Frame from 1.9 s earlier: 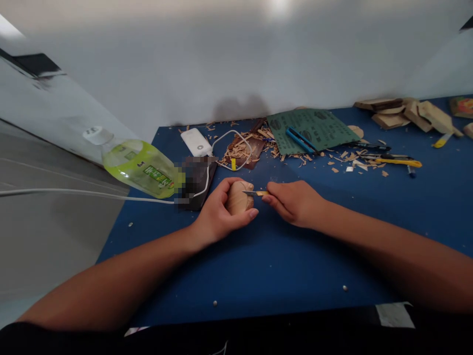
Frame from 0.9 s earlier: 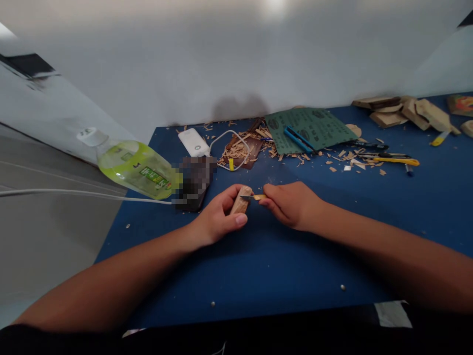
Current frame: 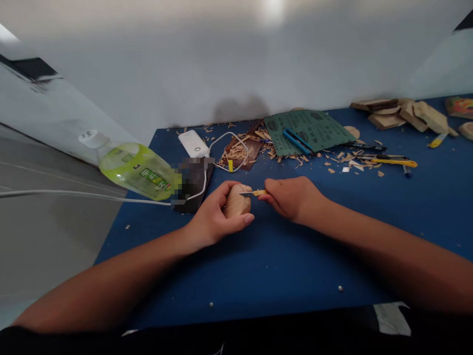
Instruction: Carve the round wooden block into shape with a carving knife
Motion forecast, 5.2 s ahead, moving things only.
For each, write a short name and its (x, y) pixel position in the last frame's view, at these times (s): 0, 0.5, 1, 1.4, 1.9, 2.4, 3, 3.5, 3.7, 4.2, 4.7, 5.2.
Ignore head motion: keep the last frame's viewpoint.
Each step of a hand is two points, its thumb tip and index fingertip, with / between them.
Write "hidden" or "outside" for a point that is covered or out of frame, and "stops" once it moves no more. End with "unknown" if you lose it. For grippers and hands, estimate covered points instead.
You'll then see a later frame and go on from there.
round wooden block: (237, 201) (246, 205) (250, 204) stops
carving knife with a dark handle: (262, 192) (277, 163) (277, 163) (276, 162) (272, 166) (272, 169) stops
black smartphone: (194, 185) (194, 185) (194, 185) (194, 188) (205, 186) (206, 193) (207, 200) (210, 198) (210, 198) (205, 201) stops
left hand: (254, 215)/(245, 190) (256, 221)/(243, 190) (227, 190)/(215, 175) (212, 183)/(198, 178) (219, 185)/(204, 170) unknown
right hand: (257, 195)/(268, 193) (277, 168)/(281, 167) (278, 168)/(279, 165) (279, 169)/(279, 166) (275, 172)/(276, 169) (274, 174)/(277, 170) stops

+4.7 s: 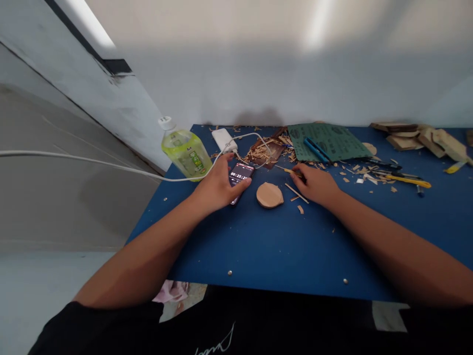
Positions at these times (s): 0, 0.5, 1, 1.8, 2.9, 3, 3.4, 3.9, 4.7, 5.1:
round wooden block: (269, 195) (269, 195) (269, 195) (269, 195) (269, 195) (269, 195) (270, 195) (260, 191) (258, 186) (257, 182)
black smartphone: (237, 182) (237, 182) (240, 180) (233, 176) (224, 179) stops
left hand: (247, 179)/(235, 154) (225, 155)/(227, 143) (253, 187)/(238, 160) (241, 179)/(229, 158) unknown

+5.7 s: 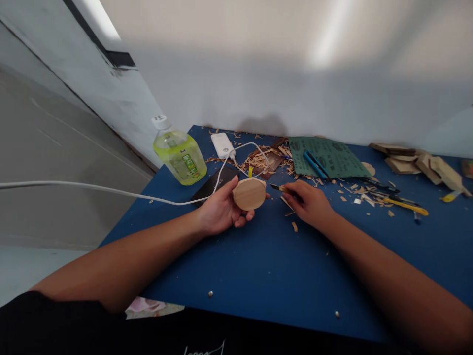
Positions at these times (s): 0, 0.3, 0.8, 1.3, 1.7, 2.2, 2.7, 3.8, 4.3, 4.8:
round wooden block: (250, 193) (255, 197) (253, 203) (257, 208) (256, 209) (258, 222) (254, 213) (253, 214) (249, 205) (250, 208)
carving knife with a dark handle: (285, 189) (285, 190) (284, 191) (272, 213) (272, 213) (286, 190) (272, 214) (273, 215) (284, 194) (275, 206)
left hand: (240, 176)/(265, 185) (249, 193)/(265, 189) (261, 219)/(264, 192) (266, 230)/(267, 196) (267, 231)/(265, 202) (267, 242)/(269, 211) (268, 235)/(263, 206) (268, 237)/(261, 205) (263, 223)/(255, 196) (264, 229)/(257, 200)
right hand: (285, 196)/(282, 190) (285, 198)/(281, 191) (284, 199)/(280, 193) (273, 217)/(279, 217) (271, 217)/(278, 217) (282, 197)/(291, 202) (268, 219)/(278, 218) (268, 219)/(278, 218) (280, 198)/(288, 202) (273, 207)/(281, 207)

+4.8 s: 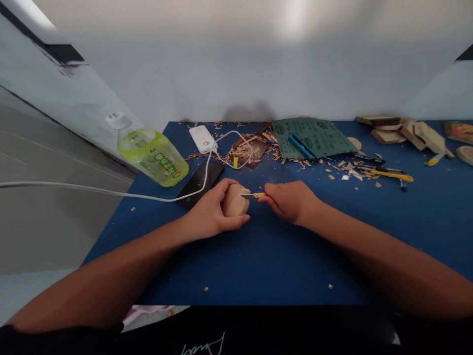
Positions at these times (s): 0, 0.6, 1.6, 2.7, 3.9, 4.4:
carving knife with a dark handle: (262, 195) (262, 200) (263, 198) (263, 186) (263, 189) (262, 190)
left hand: (250, 220)/(242, 191) (252, 228)/(245, 197) (251, 224)/(243, 195) (248, 208)/(247, 184) (251, 209)/(250, 187) (250, 206)/(250, 187)
right hand: (260, 196)/(269, 195) (256, 203)/(268, 201) (261, 199)/(271, 200) (268, 189)/(259, 183) (262, 196)/(256, 194) (261, 195)/(258, 197)

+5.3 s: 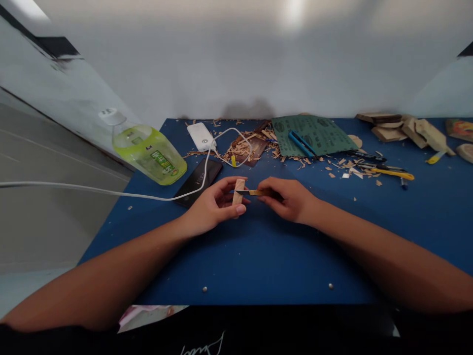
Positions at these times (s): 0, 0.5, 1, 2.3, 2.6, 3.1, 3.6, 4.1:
round wooden block: (239, 194) (243, 201) (243, 204) (239, 200) (240, 203) (242, 207) (239, 202) (241, 208)
carving knife with a dark handle: (259, 193) (260, 202) (260, 203) (261, 199) (263, 188) (261, 201) (265, 189) (260, 202)
left hand: (246, 209)/(246, 181) (251, 220)/(251, 189) (252, 222)/(251, 194) (253, 218)/(245, 186) (254, 226)/(248, 195) (254, 228)/(250, 196) (250, 224)/(248, 194) (252, 229)/(251, 197)
right hand: (263, 201)/(257, 195) (257, 206)/(266, 205) (256, 207)/(266, 204) (258, 203)/(269, 204) (265, 187)/(277, 192) (257, 207)/(268, 208) (265, 190)/(275, 196) (257, 207)/(268, 208)

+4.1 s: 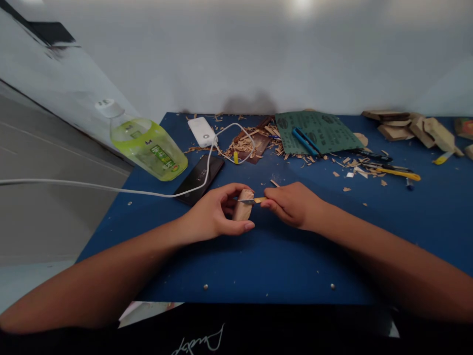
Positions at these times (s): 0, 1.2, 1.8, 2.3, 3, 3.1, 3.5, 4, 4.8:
round wooden block: (243, 206) (234, 186) (235, 188) (236, 189) stops
carving knife with a dark handle: (262, 200) (277, 167) (277, 167) (288, 160) (296, 162) (298, 164) (296, 171) (297, 172) (290, 174)
left hand: (254, 228)/(253, 195) (224, 168)/(247, 173) (226, 174)/(247, 173) (226, 173)/(247, 174) (224, 170)/(249, 176) stops
right hand: (259, 205)/(270, 206) (276, 173)/(275, 171) (276, 173)/(276, 172) (286, 167)/(279, 156) (283, 165)/(283, 166) (283, 167)/(284, 168) (286, 172)/(283, 175) (285, 175)/(282, 176) (278, 176)/(276, 181)

